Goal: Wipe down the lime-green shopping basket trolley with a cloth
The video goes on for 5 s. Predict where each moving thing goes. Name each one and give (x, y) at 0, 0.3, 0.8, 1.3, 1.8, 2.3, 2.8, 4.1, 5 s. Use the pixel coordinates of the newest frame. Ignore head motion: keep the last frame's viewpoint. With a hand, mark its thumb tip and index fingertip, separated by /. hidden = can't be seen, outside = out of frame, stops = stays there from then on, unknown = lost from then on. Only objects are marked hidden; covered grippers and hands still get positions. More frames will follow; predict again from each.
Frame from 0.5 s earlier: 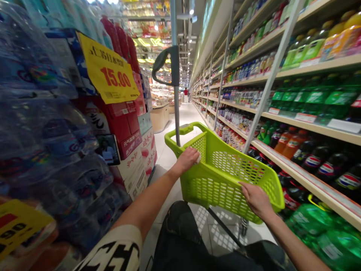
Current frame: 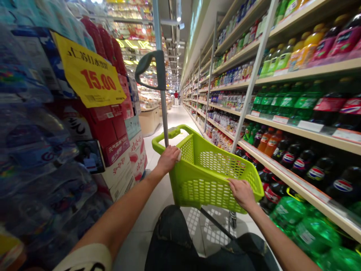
lime-green shopping basket trolley: (208, 172) (207, 172) (207, 171) (209, 172) (203, 170) (202, 169) (204, 171) (211, 164) (203, 165)
crumpled whitish cloth: (178, 154) (191, 164) (189, 159) (205, 164) (250, 186) (261, 187) (241, 179) (202, 160) (229, 158)
left hand: (177, 155)/(181, 153) (190, 164)/(193, 162) (190, 162)/(193, 159) (204, 160)/(209, 160) (187, 162)/(187, 158) (187, 161)/(188, 158) (187, 164)/(188, 158) (191, 163)/(185, 154) (198, 156)/(196, 147)
right hand: (229, 183)/(226, 181) (230, 183)/(226, 182) (235, 183)/(231, 181) (201, 170)/(203, 157) (249, 187)/(243, 179) (260, 187)/(253, 180) (242, 184)/(236, 175) (203, 163)/(200, 155) (227, 161)/(221, 157)

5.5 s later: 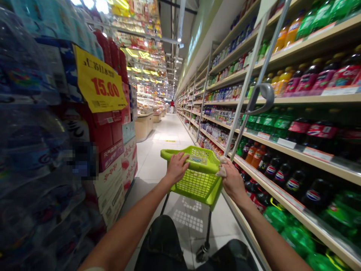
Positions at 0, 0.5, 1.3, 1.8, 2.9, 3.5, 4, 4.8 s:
lime-green shopping basket trolley: (196, 175) (199, 177) (200, 173) (204, 175) (212, 182) stops
crumpled whitish cloth: (222, 167) (204, 162) (182, 158) (189, 162) (208, 176) (187, 177) (170, 176) (186, 176)
left hand: (188, 162)/(189, 156) (207, 164)/(207, 153) (186, 158)/(188, 158) (187, 162)/(190, 163) (205, 179)/(209, 176) (184, 180)/(189, 177) (174, 178)/(179, 175) (184, 180)/(189, 178)

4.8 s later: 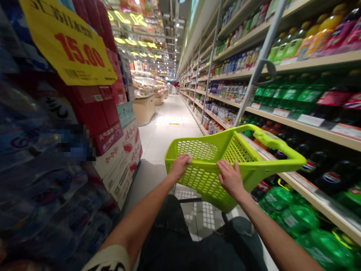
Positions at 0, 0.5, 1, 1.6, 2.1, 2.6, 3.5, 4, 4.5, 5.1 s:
lime-green shopping basket trolley: (220, 167) (220, 167) (216, 163) (213, 163) (214, 161) (217, 159) (220, 155) (221, 155) (218, 157) (219, 154)
crumpled whitish cloth: (190, 159) (179, 158) (232, 156) (269, 156) (269, 163) (237, 163) (207, 172) (200, 184) (211, 174) (202, 171)
left hand: (188, 162)/(192, 161) (183, 161)/(187, 159) (201, 162)/(201, 153) (185, 162)/(186, 157) (187, 162)/(188, 159) (193, 166)/(196, 162) (196, 168)/(198, 168) (192, 171)/(193, 170) (202, 179)/(200, 174) (197, 173)/(198, 170)
right hand: (220, 172)/(216, 164) (222, 173)/(218, 164) (239, 161)/(232, 152) (266, 161)/(257, 155) (271, 170)/(263, 162) (239, 173)/(233, 166) (210, 180)/(204, 173) (203, 187)/(197, 182) (221, 171)/(218, 165) (209, 175)/(202, 169)

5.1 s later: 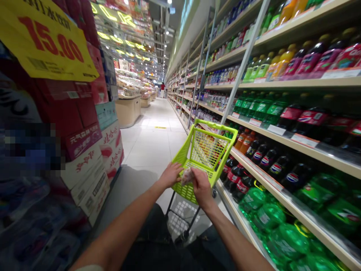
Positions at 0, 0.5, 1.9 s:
lime-green shopping basket trolley: (203, 158) (203, 158) (196, 152)
crumpled whitish cloth: (187, 176) (198, 178) (197, 178)
left hand: (182, 178)/(183, 175) (180, 177)/(188, 172) (198, 181)/(198, 181)
right hand: (193, 180)/(187, 174) (183, 187)/(179, 186) (203, 181)/(201, 175)

